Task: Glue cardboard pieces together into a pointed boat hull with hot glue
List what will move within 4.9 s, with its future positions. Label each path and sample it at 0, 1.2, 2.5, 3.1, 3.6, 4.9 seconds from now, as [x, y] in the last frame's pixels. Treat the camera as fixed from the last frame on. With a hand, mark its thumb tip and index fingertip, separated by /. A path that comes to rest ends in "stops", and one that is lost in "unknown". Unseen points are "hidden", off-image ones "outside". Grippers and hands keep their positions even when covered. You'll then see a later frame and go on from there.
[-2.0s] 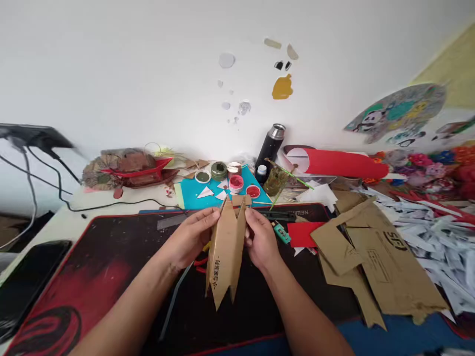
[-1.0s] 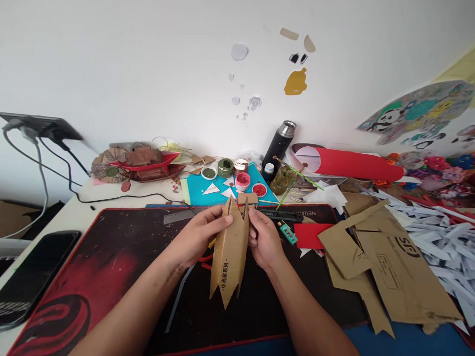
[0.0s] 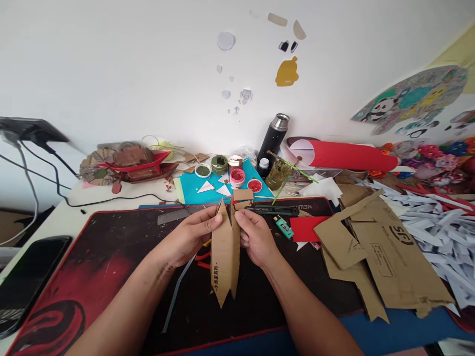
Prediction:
brown cardboard boat hull: [224, 252] [223, 254] [221, 262] [221, 262] [222, 262] [230, 267]
left hand: [226, 214]/[236, 211] [223, 215]/[234, 208] [224, 224]/[239, 215] [224, 225]/[239, 215] [224, 225]/[238, 215] [238, 232]/[239, 241]
right hand: [235, 211]/[234, 224] [230, 216]/[235, 228] [228, 226]/[235, 236] [229, 226]/[236, 236] [229, 225]/[236, 236] [240, 228]/[238, 234]

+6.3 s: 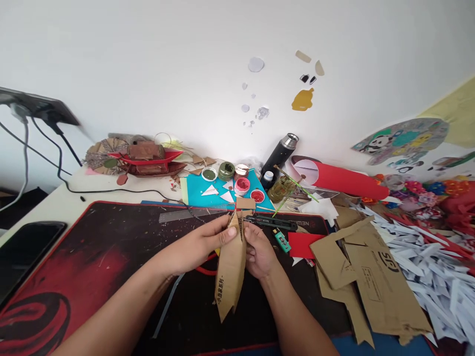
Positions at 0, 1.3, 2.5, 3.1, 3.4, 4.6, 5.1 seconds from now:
brown cardboard boat hull: [231, 266] [229, 263] [223, 253] [225, 255] [226, 259] [223, 260] [222, 261]
left hand: [240, 228]/[252, 225] [248, 239]/[244, 217] [229, 207]/[235, 200] [223, 204]/[238, 207] [225, 212]/[233, 211] [222, 209]/[229, 210] [219, 208]/[227, 209]
right hand: [244, 227]/[237, 232] [245, 223]/[242, 236] [246, 221]/[230, 227] [237, 229]/[227, 233] [234, 233]/[228, 234] [234, 228]/[227, 234] [236, 227]/[229, 234]

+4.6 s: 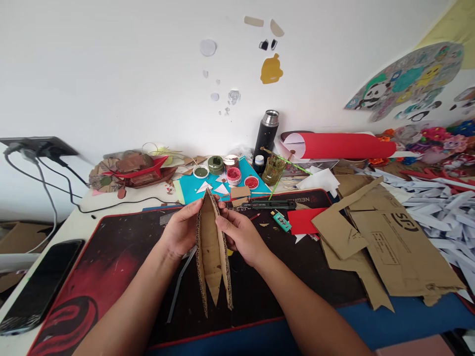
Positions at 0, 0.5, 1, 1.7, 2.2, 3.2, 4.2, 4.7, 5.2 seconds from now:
left hand: [204, 201]/[215, 201] [203, 200]/[214, 200] [204, 203]/[214, 198] [199, 199]/[209, 195] [198, 199]/[210, 196] [195, 196]/[205, 191] [198, 194]/[204, 191] [198, 195]/[207, 192] [200, 197]/[208, 194]

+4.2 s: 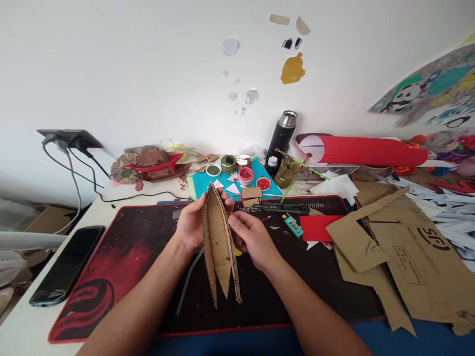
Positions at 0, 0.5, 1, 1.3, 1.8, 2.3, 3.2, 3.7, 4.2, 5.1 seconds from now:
brown cardboard boat hull: [220, 241] [222, 241] [221, 240] [221, 240] [223, 240] [218, 242] [217, 242] [221, 244] [229, 236] [229, 244]
left hand: [211, 192]/[218, 189] [212, 193]/[221, 190] [213, 195]/[221, 192] [214, 195]/[222, 192] [213, 196]/[223, 192] [213, 194]/[224, 192] [214, 191]/[226, 191] [223, 200]/[243, 202] [229, 202]/[221, 195] [228, 203]/[231, 201]
right hand: [226, 215]/[228, 227] [230, 212]/[228, 225] [227, 214]/[227, 224] [227, 214]/[227, 224] [228, 212]/[229, 224] [227, 213]/[227, 223] [228, 214]/[227, 224] [231, 211]/[229, 219] [235, 209]/[235, 214] [235, 209]/[237, 211]

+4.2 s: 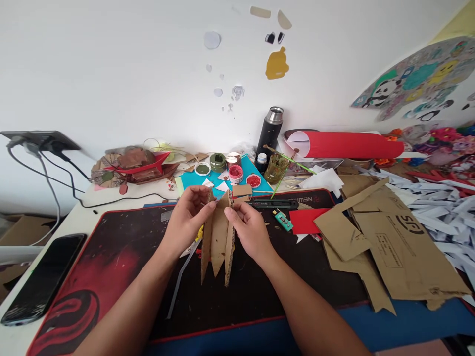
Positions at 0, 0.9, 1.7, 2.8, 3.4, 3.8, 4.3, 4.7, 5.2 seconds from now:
brown cardboard boat hull: [218, 235] [219, 243] [215, 247] [220, 254] [224, 257] [227, 262] [229, 268] [225, 267] [223, 247]
left hand: [217, 201]/[210, 195] [216, 202]/[220, 200] [217, 204]/[224, 201] [216, 203]/[223, 196] [220, 205]/[222, 201] [217, 208]/[221, 206] [215, 211]/[223, 205] [210, 209]/[216, 202] [195, 200]/[200, 192]
right hand: [224, 208]/[225, 213] [224, 208]/[226, 210] [222, 209]/[224, 212] [222, 208]/[224, 214] [224, 209]/[224, 213] [221, 211]/[222, 218] [220, 212]/[219, 218] [224, 208]/[214, 218] [221, 209]/[215, 223]

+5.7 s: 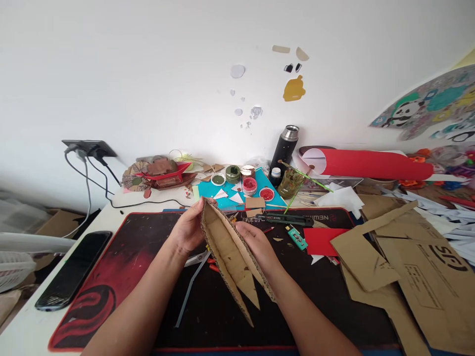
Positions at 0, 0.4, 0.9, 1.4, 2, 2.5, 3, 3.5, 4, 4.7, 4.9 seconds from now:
brown cardboard boat hull: [233, 257] [229, 253] [222, 251] [226, 244] [229, 242] [222, 221] [223, 230] [222, 243] [230, 254] [231, 257] [230, 253]
left hand: [208, 198]/[210, 202] [209, 192]/[210, 200] [204, 187]/[214, 197] [210, 198]/[223, 201] [215, 209]/[234, 199] [231, 216]/[224, 193] [232, 219]/[228, 217] [224, 218]/[226, 220] [230, 215]/[241, 220] [232, 217]/[240, 223] [232, 218]/[240, 219]
right hand: [234, 222]/[227, 233] [236, 221]/[228, 232] [224, 233]/[223, 243] [232, 230]/[234, 244] [230, 229]/[227, 236] [238, 223]/[232, 228] [244, 217]/[244, 230] [244, 221]/[243, 233] stops

